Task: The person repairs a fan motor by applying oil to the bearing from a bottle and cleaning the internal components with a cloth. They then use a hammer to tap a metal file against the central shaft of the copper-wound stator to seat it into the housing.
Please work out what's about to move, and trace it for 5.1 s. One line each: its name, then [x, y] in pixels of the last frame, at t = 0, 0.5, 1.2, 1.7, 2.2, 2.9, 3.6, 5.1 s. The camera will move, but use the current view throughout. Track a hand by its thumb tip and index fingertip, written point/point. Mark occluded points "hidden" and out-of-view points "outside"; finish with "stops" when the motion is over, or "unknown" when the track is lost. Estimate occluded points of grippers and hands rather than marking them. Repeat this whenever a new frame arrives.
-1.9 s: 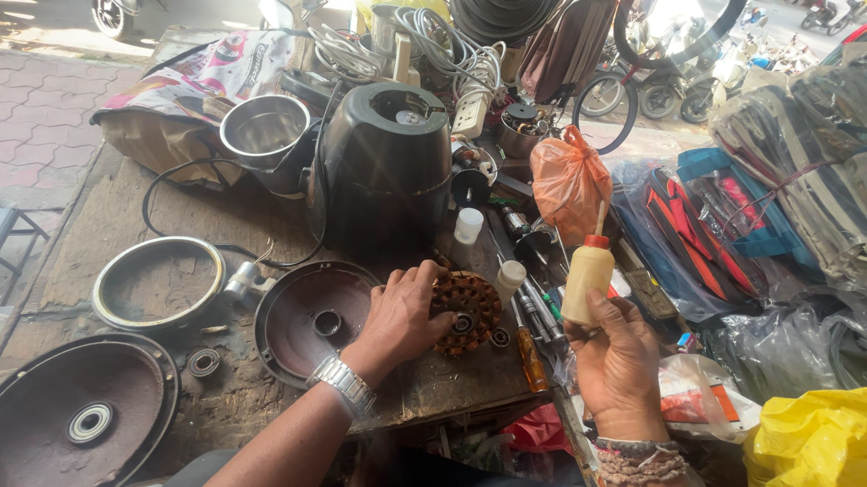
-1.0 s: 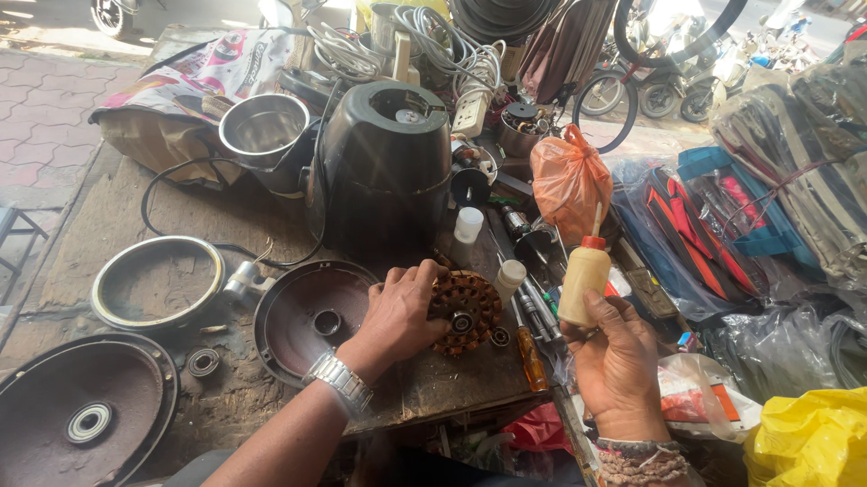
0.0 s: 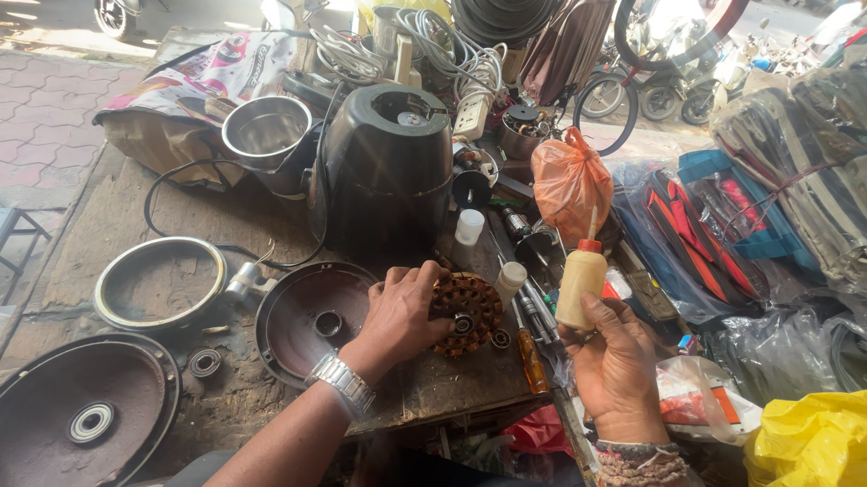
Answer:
cream oil bottle with red cap: [583, 285] [582, 286] [583, 286] [583, 286] [584, 285] [582, 286] [580, 285] [548, 301]
right hand: [595, 302]/[601, 297] [595, 302]/[601, 298] [597, 302]/[604, 297] [598, 302]/[605, 297] [597, 301]/[604, 297] [596, 302]/[603, 297] [595, 303]/[600, 298] [555, 317]/[567, 294]

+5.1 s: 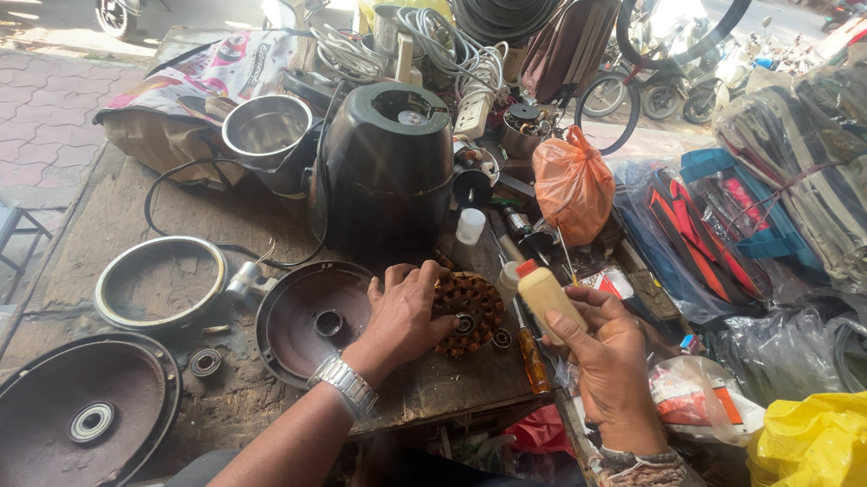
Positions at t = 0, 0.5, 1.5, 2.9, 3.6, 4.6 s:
cream oil bottle with red cap: [549, 300] [531, 331] [529, 331] [571, 301] stops
right hand: [556, 316]/[568, 293] [526, 346]/[541, 314] [524, 345]/[540, 314] [583, 315]/[596, 290] stops

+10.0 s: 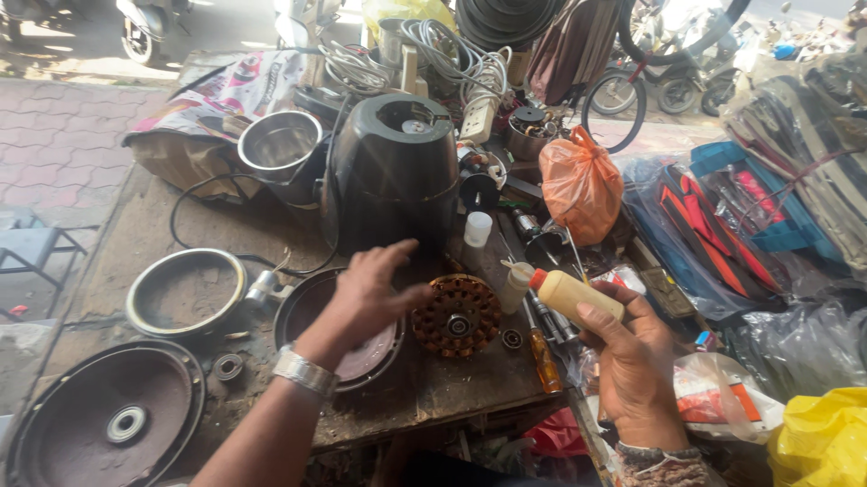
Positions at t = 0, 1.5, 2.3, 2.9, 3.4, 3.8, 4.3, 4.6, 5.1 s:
cream oil bottle with red cap: [576, 298] [595, 303] [483, 426] [484, 417] [484, 417] [486, 422] [472, 425] [466, 421] [554, 366]
round motor cover with bearing: [114, 421] [378, 418] [430, 427] stops
left hand: [428, 294]/[410, 242] [291, 408]/[285, 385] [387, 424]/[376, 416] stops
right hand: [589, 309]/[599, 287] [609, 313]/[629, 285] [477, 433]/[496, 382] [477, 424]/[496, 380] [480, 423]/[499, 380] [477, 426]/[499, 385] [467, 433]/[484, 387] [460, 430]/[477, 384] [571, 373]/[572, 350]

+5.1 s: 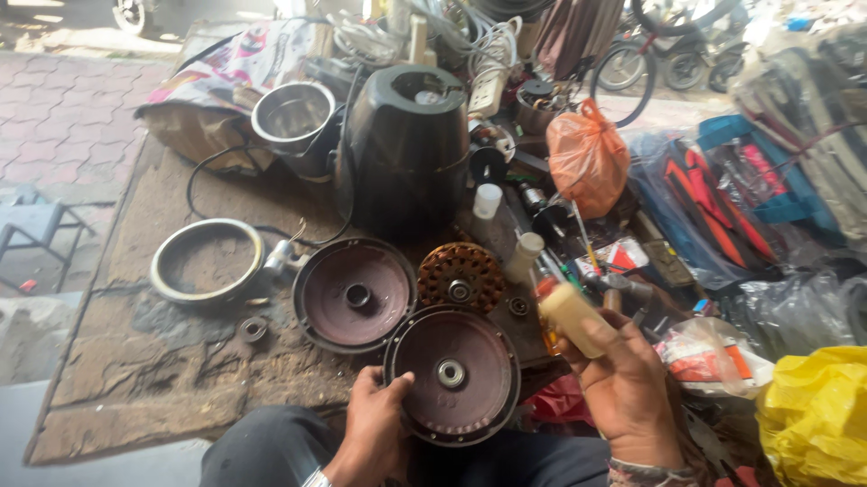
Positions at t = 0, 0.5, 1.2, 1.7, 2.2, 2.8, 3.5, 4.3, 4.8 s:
cream oil bottle with red cap: [572, 317] [567, 258] [544, 266] [528, 278] stops
left hand: [408, 372]/[399, 370] [406, 373]/[396, 368] [408, 371]/[400, 365] [411, 381]/[406, 366] [414, 394]/[408, 366] [416, 394]/[416, 357] [409, 386]/[410, 348] [403, 384]/[402, 346] [406, 389]/[409, 352]
right hand: [585, 326]/[585, 307] [558, 266]/[589, 237] [532, 276]/[564, 250] [532, 286]/[556, 251] [468, 377]/[453, 369] [450, 410]/[440, 381] [461, 392]/[451, 378] [454, 395]/[441, 369] [449, 406]/[451, 367]

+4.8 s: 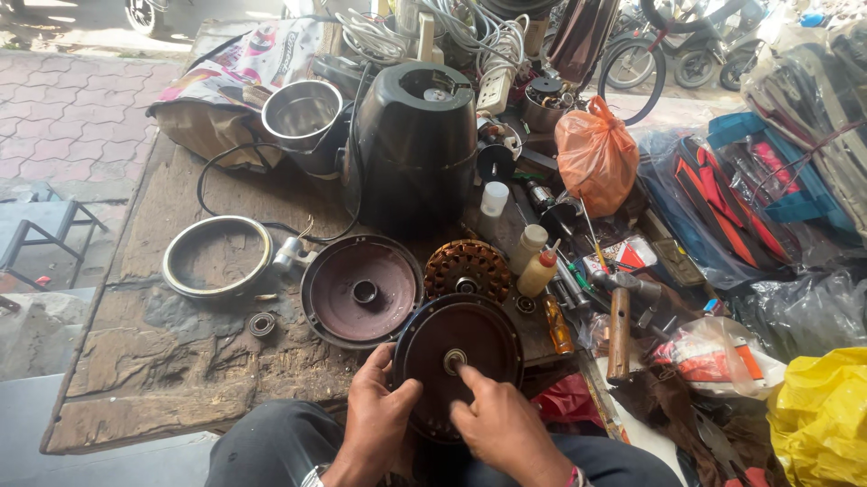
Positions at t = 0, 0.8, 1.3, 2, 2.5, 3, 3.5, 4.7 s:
round motor cover with bearing: [457, 364] [456, 366] [455, 366] [458, 372] [460, 382] [471, 399] [425, 390] [439, 269]
copper-wound stator: [467, 276] [467, 276] [467, 276] [467, 276] [467, 276] [466, 272] [485, 279] [606, 316]
left hand: [418, 383]/[421, 346] [417, 384]/[419, 347] [419, 380]/[419, 342] [420, 384]/[418, 347] [422, 393]/[421, 355] [430, 406]/[433, 374] [371, 401]/[381, 357] [395, 283]/[387, 247]
right hand: [460, 401]/[463, 362] [476, 393]/[461, 367] [505, 352]/[476, 345] [635, 402]/[653, 393] [639, 372]/[674, 376] [453, 297]/[455, 228] [452, 305]/[500, 233] [563, 333]/[635, 270]

